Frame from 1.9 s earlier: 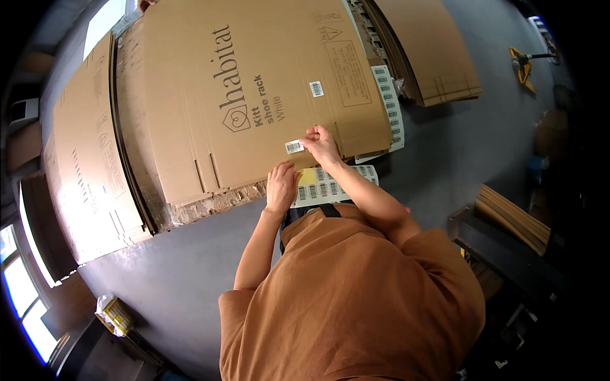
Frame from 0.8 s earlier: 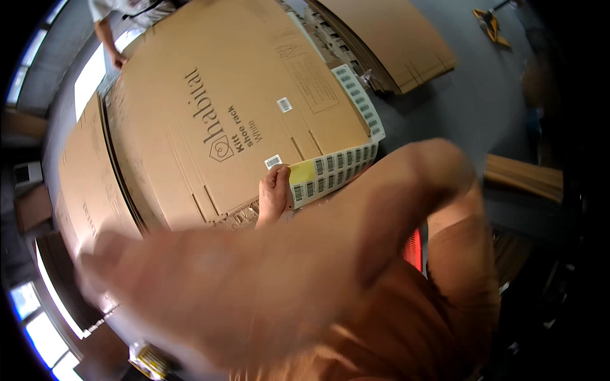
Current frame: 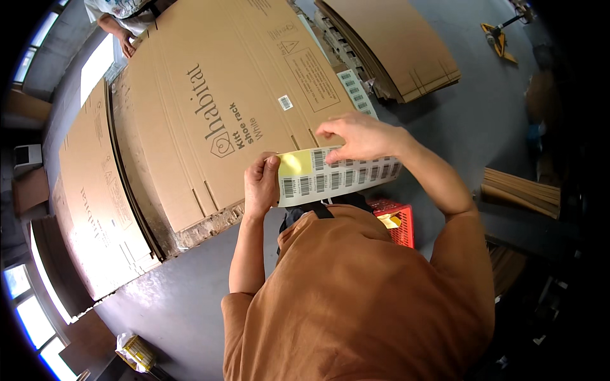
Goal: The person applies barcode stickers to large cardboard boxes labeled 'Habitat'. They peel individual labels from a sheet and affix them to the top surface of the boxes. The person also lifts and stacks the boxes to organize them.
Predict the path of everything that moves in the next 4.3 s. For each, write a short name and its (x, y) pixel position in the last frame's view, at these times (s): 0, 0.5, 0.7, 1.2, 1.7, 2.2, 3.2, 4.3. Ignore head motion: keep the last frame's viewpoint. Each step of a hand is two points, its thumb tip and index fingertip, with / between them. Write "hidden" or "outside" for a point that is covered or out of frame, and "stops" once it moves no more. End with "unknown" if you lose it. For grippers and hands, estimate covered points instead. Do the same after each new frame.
barcode label sheet with yellow backing: (337, 172) (341, 169) (335, 166) (332, 150) (317, 160) (317, 157) (300, 198) (302, 181)
white barcode sticker: hidden hidden hidden hidden (277, 80) (276, 85) (261, 107) (261, 107)
white barcode sticker: hidden hidden hidden hidden (297, 97) (295, 103) (267, 158) (246, 168)
left hand: (274, 157)/(281, 161) (298, 155)/(301, 135) (296, 150)/(293, 134) (288, 143)/(281, 132) (285, 142)/(283, 138) (296, 135)/(288, 120) (274, 182)/(271, 172) (294, 155)/(293, 144)
right hand: (329, 155)/(324, 135) (326, 159)/(325, 154) (320, 156)/(317, 151) (313, 148)/(310, 145) (289, 98)/(289, 98) (288, 104)/(288, 106) (276, 154)/(281, 148) (317, 165)/(316, 160)

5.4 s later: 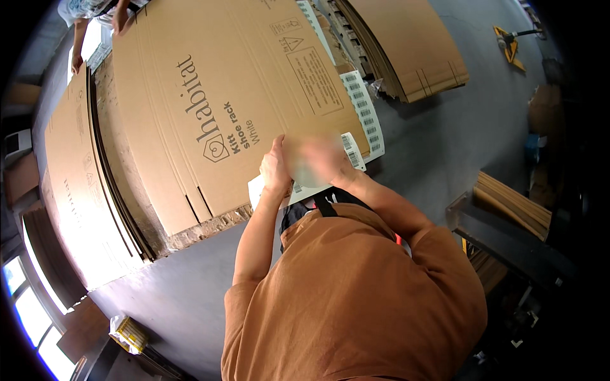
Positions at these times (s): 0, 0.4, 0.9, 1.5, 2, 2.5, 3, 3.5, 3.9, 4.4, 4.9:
barcode label sheet with yellow backing: (305, 178) (297, 172) (301, 161) (284, 182) (280, 199) (279, 206) (281, 205) (280, 193) (284, 191) (292, 185) (286, 172)
left hand: (286, 143)/(284, 137) (293, 142)/(290, 132) (294, 130)/(286, 111) (273, 151)/(268, 142) (266, 174)/(262, 167) (279, 181)/(268, 162) (278, 178)/(269, 161) (275, 168)/(270, 154) (294, 160)/(293, 150) (289, 147)/(284, 142) (279, 141)/(275, 139)
right hand: (305, 156)/(304, 156) (289, 99)/(288, 100) (287, 103)/(285, 97) (295, 160)/(297, 157) (292, 163)/(294, 162) (279, 154)/(282, 155) (286, 150)/(296, 145) (314, 183)/(313, 175) (311, 172)/(312, 166) (314, 156)/(312, 154) (302, 129)/(298, 122)

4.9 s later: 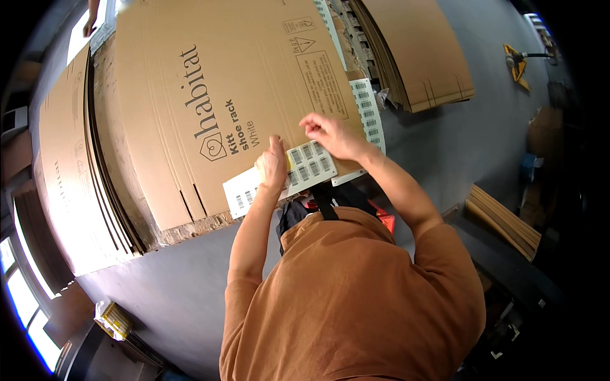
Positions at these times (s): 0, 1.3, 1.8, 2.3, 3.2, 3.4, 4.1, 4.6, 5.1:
barcode label sheet with yellow backing: (286, 175) (283, 171) (282, 170) (285, 168) (278, 188) (274, 200) (262, 215) (267, 213) (270, 209)
left hand: (282, 143)/(278, 141) (275, 136)/(271, 138) (278, 139)/(274, 139) (293, 139)/(289, 118) (275, 160)/(269, 139) (269, 170)/(266, 155) (268, 186)/(261, 165) (263, 185)/(257, 170) (285, 181)/(283, 175)
right hand: (309, 136)/(305, 127) (299, 134)/(299, 131) (299, 104)/(300, 102) (292, 99)/(292, 100) (294, 163)/(294, 161) (289, 177)/(293, 175) (273, 160)/(277, 160) (292, 173)/(295, 165) (300, 187)/(299, 182)

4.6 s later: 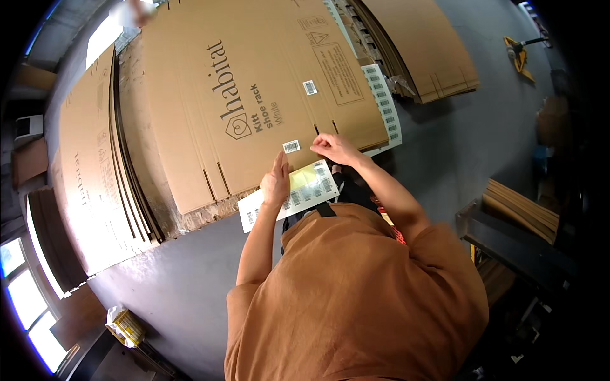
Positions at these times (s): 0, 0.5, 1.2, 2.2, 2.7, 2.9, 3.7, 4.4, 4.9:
barcode label sheet with yellow backing: (291, 193) (295, 182) (282, 168) (286, 153) (280, 165) (295, 157) (325, 172) (335, 193) (333, 190)
white barcode sticker: hidden hidden (323, 111) (310, 95) (311, 88) stops
left hand: (287, 164)/(280, 151) (308, 154)/(306, 148) (304, 135)/(300, 134) (317, 121)/(310, 108) (287, 127)/(279, 120) (241, 154)/(227, 152) (281, 180)/(278, 174) (304, 179)/(305, 181) (295, 175)/(294, 179)
right hand: (314, 150)/(316, 145) (323, 158)/(322, 155) (320, 106)/(322, 106) (308, 90)/(311, 74) (316, 146)/(307, 117) (330, 140)/(319, 124) (370, 163)/(367, 160) (315, 179)/(316, 173) (314, 143)/(315, 145)

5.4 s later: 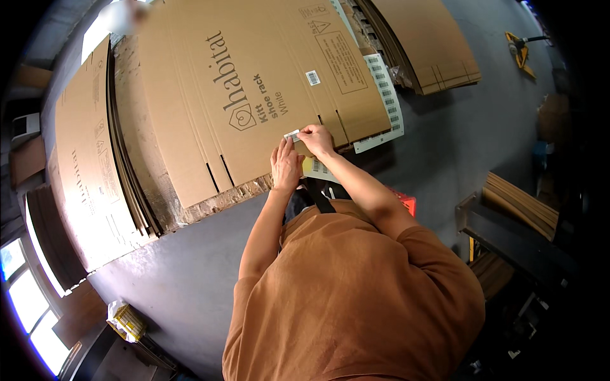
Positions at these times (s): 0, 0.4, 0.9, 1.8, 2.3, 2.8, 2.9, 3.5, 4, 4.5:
barcode label sheet with yellow backing: (322, 170) (329, 167) (352, 174) (360, 166) (351, 141) (350, 137) (351, 138) (322, 179) (314, 178) (322, 170)
white barcode sticker: hidden hidden hidden (340, 100) (303, 85) (303, 86) (304, 86) (304, 80) stops
white barcode sticker: hidden hidden hidden (358, 105) (316, 82) (315, 85) (312, 92) (293, 140) (289, 142) (288, 143)
left hand: (302, 158)/(297, 155) (293, 154)/(293, 157) (315, 157)/(315, 154) (326, 147)/(321, 149) (319, 118)/(314, 115) (315, 109)/(312, 104) (315, 110)/(312, 105) (291, 170)/(288, 169) (290, 163)/(287, 149) (278, 163)/(279, 164)
right hand: (297, 134)/(301, 135) (312, 148)/(315, 138) (333, 163)/(333, 156) (346, 92)/(347, 92) (302, 77)/(302, 77) (304, 76)/(304, 76) (305, 72)/(305, 66) (298, 134)/(303, 125) (294, 137)/(298, 128) (317, 143)/(320, 136)

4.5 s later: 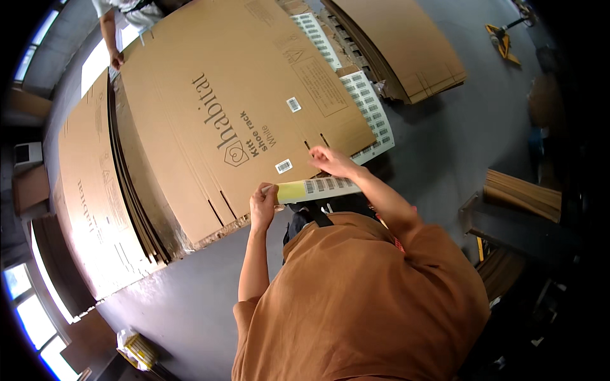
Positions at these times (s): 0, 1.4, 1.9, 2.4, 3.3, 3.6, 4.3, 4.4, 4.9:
barcode label sheet with yellow backing: (317, 189) (335, 122) (346, 113) stops
stack of flat cardboard boxes: (402, 46) (402, 46) (402, 46) (402, 46) (403, 42) (409, 31) (421, 33) (422, 34) (425, 25)
left hand: (275, 186)/(277, 187) (341, 139)/(322, 126) (393, 94)/(376, 96) (390, 92)/(376, 105) (404, 89)/(391, 99) (410, 80)/(399, 94) (429, 58)/(424, 67) (431, 58)/(426, 68) (447, 51)/(437, 64)
right hand: (311, 164)/(313, 157) (385, 146)/(382, 135) (438, 117)/(436, 124) (441, 101)/(444, 118) (444, 87)/(435, 95) (450, 79)/(443, 86) (446, 75)/(438, 78) (444, 75)/(436, 79) (454, 92)/(446, 96)

